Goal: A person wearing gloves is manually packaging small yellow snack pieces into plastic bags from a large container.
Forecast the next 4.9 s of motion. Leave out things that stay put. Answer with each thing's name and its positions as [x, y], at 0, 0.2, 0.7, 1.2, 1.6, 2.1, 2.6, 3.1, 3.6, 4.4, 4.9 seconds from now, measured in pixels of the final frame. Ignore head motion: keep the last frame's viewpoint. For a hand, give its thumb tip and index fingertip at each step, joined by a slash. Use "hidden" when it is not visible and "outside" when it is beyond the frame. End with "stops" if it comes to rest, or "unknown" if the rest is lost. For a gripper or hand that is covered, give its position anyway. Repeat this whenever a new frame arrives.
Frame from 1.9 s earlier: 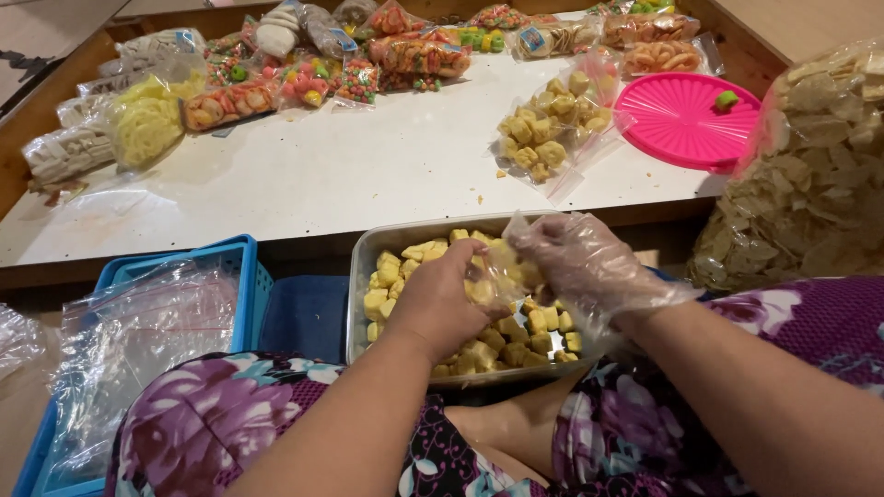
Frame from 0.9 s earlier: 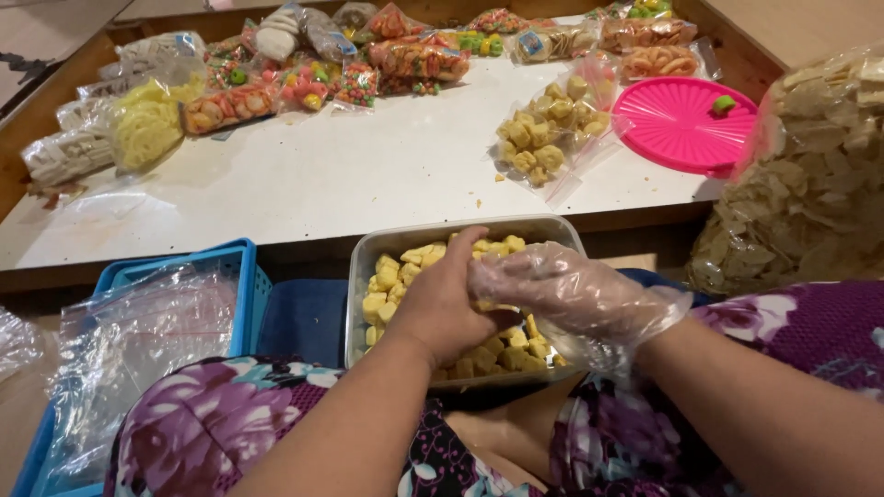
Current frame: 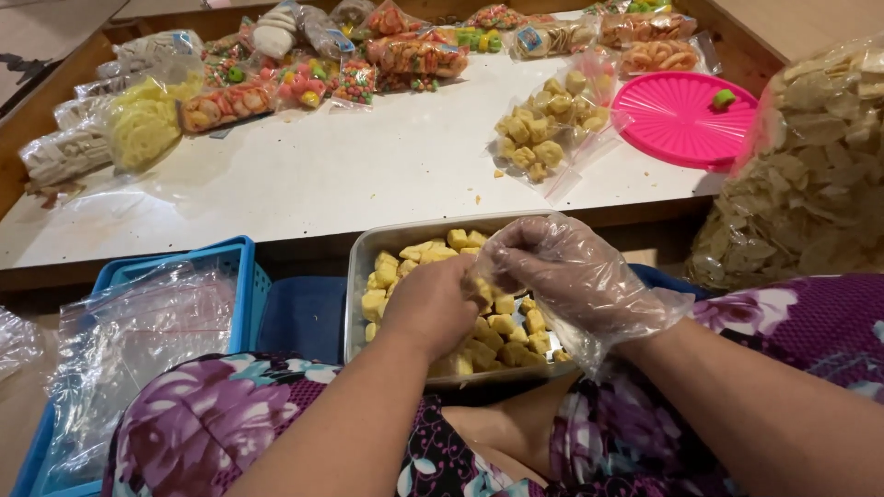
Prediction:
clear zip bag of yellow snacks: [482, 291] [485, 292] [454, 240] [457, 242] [459, 248] [478, 268] [483, 283] [482, 283] [483, 283] [484, 286] [484, 269]
left hand: [478, 307]/[481, 278] [479, 301]/[482, 276] [479, 268]/[429, 212] [475, 266]/[425, 207] [467, 272]/[430, 214] [473, 298]/[448, 232] [492, 312]/[474, 253] [494, 310]/[475, 234] [497, 312]/[481, 218] [527, 309]/[506, 278] [489, 297]/[478, 280]
right hand: [482, 250]/[482, 259] [482, 249]/[481, 256] [496, 349]/[502, 299] [504, 364]/[534, 353] [507, 371]/[523, 358] [506, 230]/[514, 224] [482, 281]/[468, 268] [475, 276]/[467, 271] [473, 280]/[457, 281] [485, 266]/[484, 268] [491, 234]/[488, 227]

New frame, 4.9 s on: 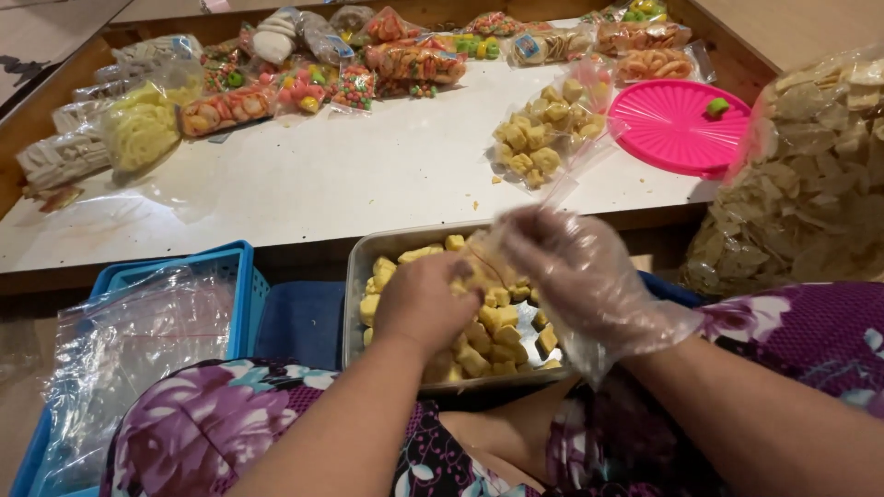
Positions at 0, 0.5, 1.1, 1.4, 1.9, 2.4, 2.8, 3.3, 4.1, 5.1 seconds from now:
clear zip bag of yellow snacks: [481, 275] [471, 264] [471, 269] [480, 273] [470, 283] [463, 279] [470, 278] [475, 297] [469, 283] [457, 280]
left hand: [486, 302]/[475, 285] [478, 287]/[458, 256] [470, 292]/[452, 263] [481, 301]/[461, 267] [498, 302]/[478, 280] [486, 297]/[473, 269] [511, 307]/[480, 251] [504, 315]/[487, 279] [482, 289]/[468, 267] [474, 280]/[450, 262]
right hand: [488, 241]/[485, 234] [503, 353]/[516, 344] [554, 299]/[540, 298] [514, 228]/[526, 221] [477, 261]/[481, 279] [482, 272]/[464, 265] [466, 261]/[468, 266] [481, 264]/[497, 292] [521, 216]/[516, 212] [517, 358]/[533, 353]

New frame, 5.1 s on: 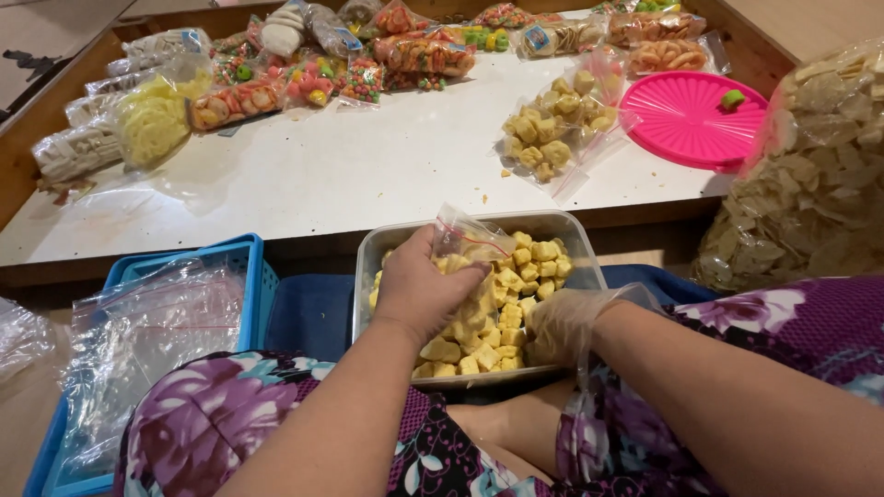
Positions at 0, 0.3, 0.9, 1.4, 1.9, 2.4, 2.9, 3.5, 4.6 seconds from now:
clear zip bag of yellow snacks: [468, 273] [471, 276] [480, 294] [490, 299] [483, 306] [484, 308] [484, 306] [483, 315] [488, 293]
handful of yellow snack pieces: hidden hidden [487, 268] [558, 271] [483, 280] [482, 274] [482, 273] [477, 277] hidden
left hand: [485, 273]/[461, 255] [486, 272]/[460, 253] [505, 299]/[485, 269] [521, 308]/[494, 286] [518, 313]/[493, 283] [531, 301]/[504, 267] [517, 313]/[507, 277] [520, 300]/[511, 272] [501, 242]/[494, 236]
right hand: [526, 352]/[542, 347] [517, 348]/[523, 339] [504, 270]/[497, 253] [534, 228]/[517, 243] [490, 270]/[491, 263] [494, 254]/[492, 261] [497, 261]/[489, 254] [479, 271]/[499, 284] [500, 225]/[507, 224]

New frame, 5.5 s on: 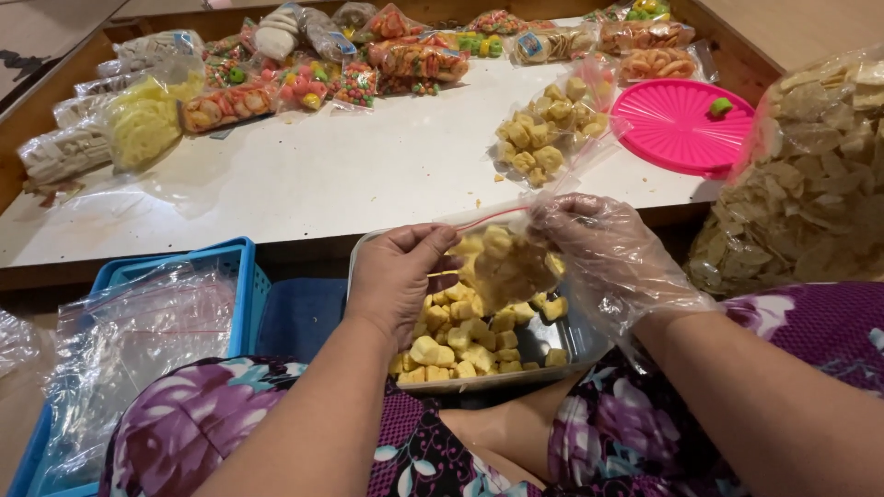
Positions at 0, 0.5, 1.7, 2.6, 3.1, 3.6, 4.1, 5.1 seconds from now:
clear zip bag of yellow snacks: [503, 262] [505, 265] [498, 298] [500, 283] [492, 249] [475, 285] [457, 174] [457, 174]
left hand: [455, 229]/[450, 232] [475, 233]/[461, 227] [491, 272]/[489, 265] [467, 268]/[467, 267] [505, 267]/[482, 245] [445, 244]/[432, 278] [313, 265]/[254, 270] [260, 328]/[240, 314]
right hand: [524, 210]/[528, 215] [517, 211]/[524, 226] [491, 261]/[495, 268] [498, 247]/[508, 260] [537, 179]/[522, 198] [498, 286]/[507, 307] [547, 194]/[533, 214] [486, 266]/[502, 267]

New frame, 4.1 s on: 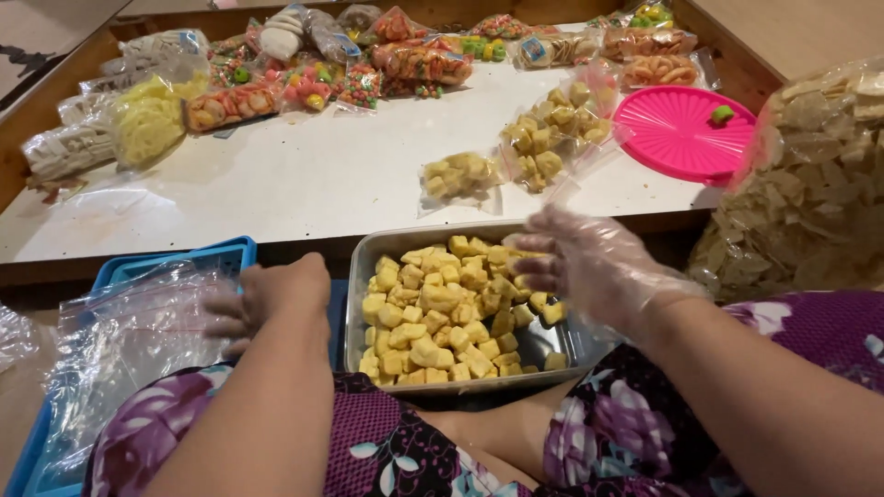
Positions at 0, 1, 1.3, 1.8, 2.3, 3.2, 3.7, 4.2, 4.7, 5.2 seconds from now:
clear zip bag with red seal: hidden hidden hidden hidden [155, 313] [450, 273] [477, 269] [485, 267] [479, 292] [472, 290]
empty clear zip bag: hidden [142, 329] [144, 330] [144, 327] [143, 318] [421, 264] [180, 274] [165, 335] stops
left hand: [316, 267]/[257, 270] [261, 328]/[241, 314] [250, 351]/[231, 336] [238, 356]/[220, 354] [287, 290]/[289, 290] [401, 249]/[386, 247] [289, 301]/[272, 294] [346, 245]/[336, 267] [512, 283]/[490, 290] [492, 292]/[491, 287]
right hand: [550, 200]/[535, 219] [488, 270]/[504, 271] [488, 274]/[501, 283] [483, 287]/[494, 285] [488, 296]/[500, 296] [488, 258]/[493, 248] [507, 243]/[511, 261] [522, 241]/[532, 250] [495, 294]/[480, 280] [493, 294]/[492, 297]

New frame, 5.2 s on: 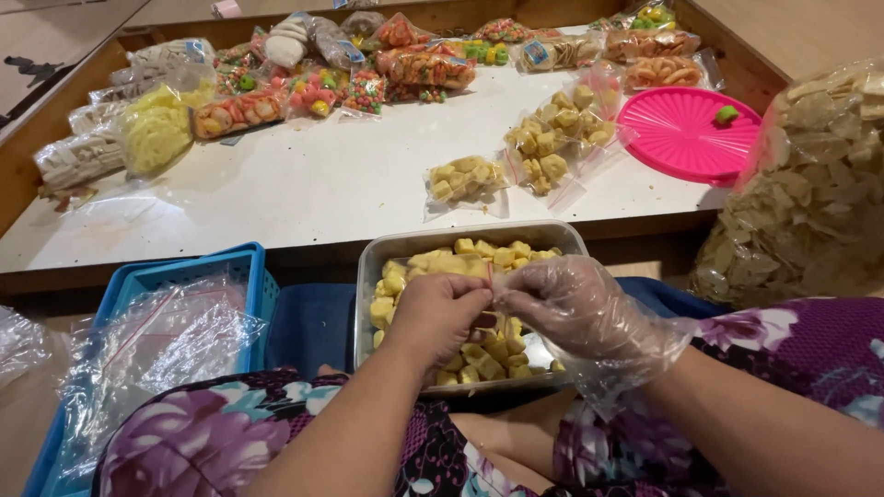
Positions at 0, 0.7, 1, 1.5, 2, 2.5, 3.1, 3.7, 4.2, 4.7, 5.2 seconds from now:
clear zip bag with red seal: [477, 293] [481, 300] [488, 309] [479, 293] [477, 297] [467, 304] [482, 306] [483, 281] [489, 296] [478, 294] [478, 299]
left hand: [497, 295]/[495, 290] [494, 300]/[491, 302] [484, 301]/[477, 311] [505, 318]/[503, 310] [516, 357]/[520, 238] [480, 326]/[491, 246] [498, 348]/[521, 252] [481, 344]/[470, 236] [501, 324]/[474, 247] [487, 322]/[457, 245] [475, 321]/[464, 247]
right hand: [497, 297]/[497, 300] [488, 317]/[491, 312] [510, 284]/[508, 293] [498, 306]/[484, 291] [484, 325]/[477, 291] [497, 289]/[490, 293] [513, 288]/[487, 287] [510, 299]/[506, 256] [509, 269]/[507, 267] [515, 367]/[508, 327] [528, 348]/[510, 339]

